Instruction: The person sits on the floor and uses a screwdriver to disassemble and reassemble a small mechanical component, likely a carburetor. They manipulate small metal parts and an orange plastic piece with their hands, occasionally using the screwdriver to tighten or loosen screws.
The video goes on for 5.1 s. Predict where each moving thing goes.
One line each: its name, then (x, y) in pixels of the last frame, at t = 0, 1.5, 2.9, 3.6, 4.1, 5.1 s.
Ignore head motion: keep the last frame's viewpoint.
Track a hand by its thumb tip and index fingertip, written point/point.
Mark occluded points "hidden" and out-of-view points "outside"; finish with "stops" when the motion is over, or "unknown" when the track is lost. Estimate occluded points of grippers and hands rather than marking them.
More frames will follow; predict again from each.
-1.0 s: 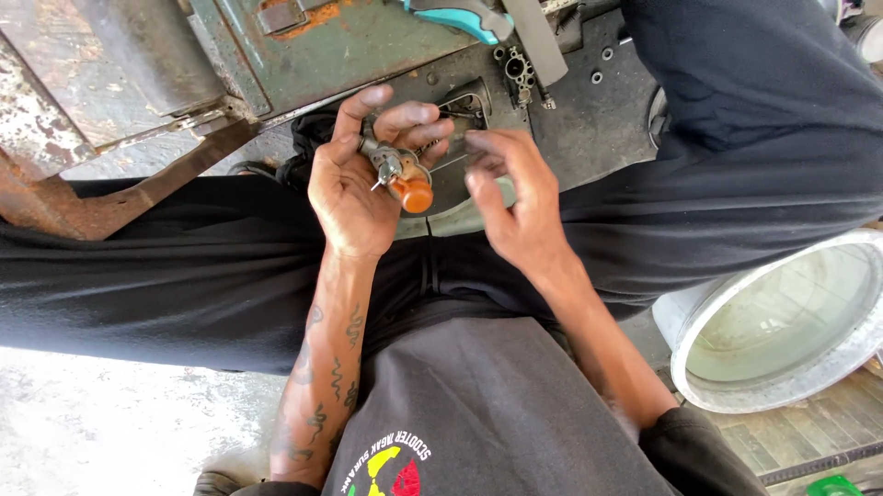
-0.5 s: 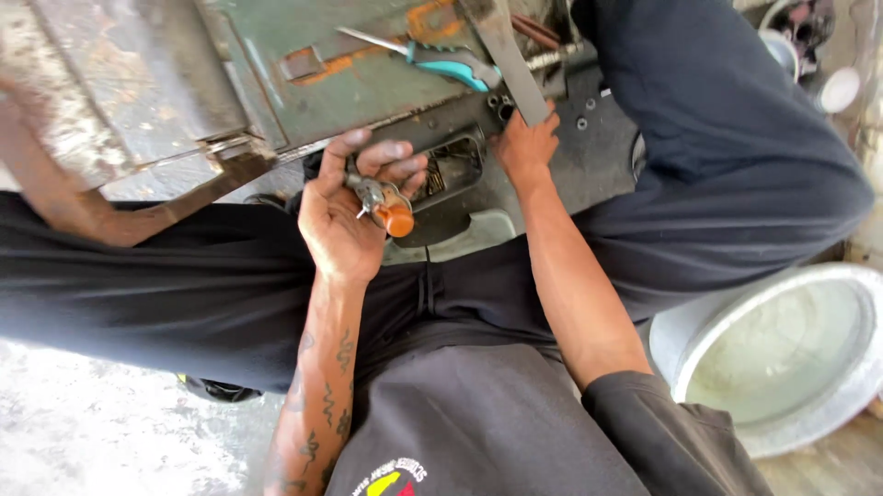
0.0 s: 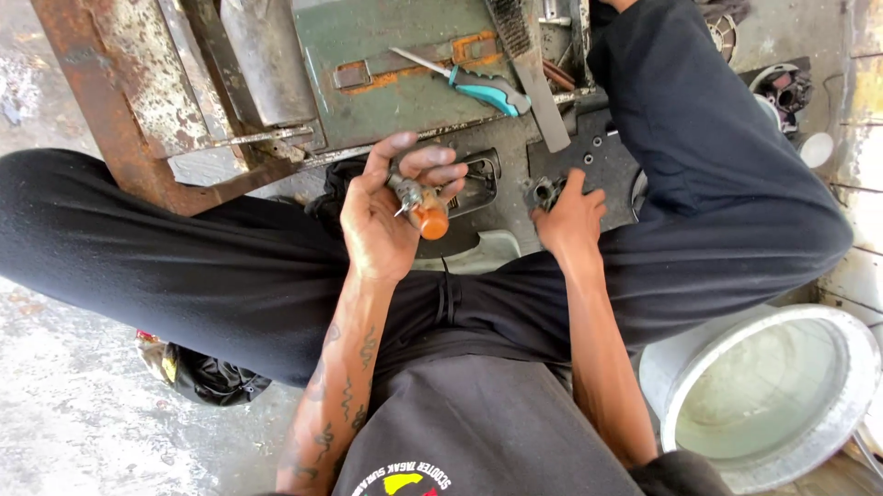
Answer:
metal carburetor float-chamber cover: (413, 196) (375, 189) (399, 155) (400, 154) (387, 154) (386, 169)
orange plastic float: (432, 222) (420, 208) (458, 136) (459, 138) (456, 158) (451, 176)
dark metal carburetor body: (544, 193) (392, 95) stops
left hand: (373, 171)/(408, 140) (320, 171)/(339, 103) (332, 149)/(346, 102) (333, 147)/(347, 103) (390, 178)/(339, 101) (389, 192)/(338, 109)
right hand: (534, 216)/(574, 173) (442, 128)/(456, 55) (436, 161)/(450, 120) (433, 160)/(452, 121) (420, 173)/(439, 135) (423, 197)/(438, 160)

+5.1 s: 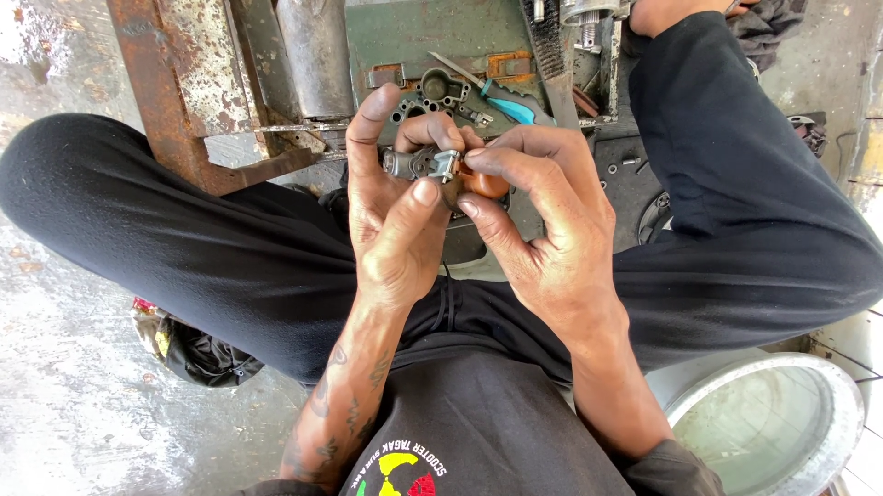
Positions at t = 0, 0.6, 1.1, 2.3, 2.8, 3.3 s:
metal carburetor float-chamber cover: (430, 168) (430, 162) (423, 165) (422, 163) (448, 179) (452, 180)
orange plastic float: (484, 180) (484, 172) (497, 155) hidden hidden (658, 173)
left hand: (433, 191)/(389, 105) (435, 179)/(415, 132) (424, 176)/(420, 130) (418, 171)/(418, 130) (431, 191)/(424, 152) (418, 175)/(419, 130)
right hand: (462, 199)/(484, 164) (458, 191)/(483, 153) (451, 181)/(451, 154) (456, 186)/(455, 138) (485, 203)/(512, 181) (544, 205)/(561, 194)

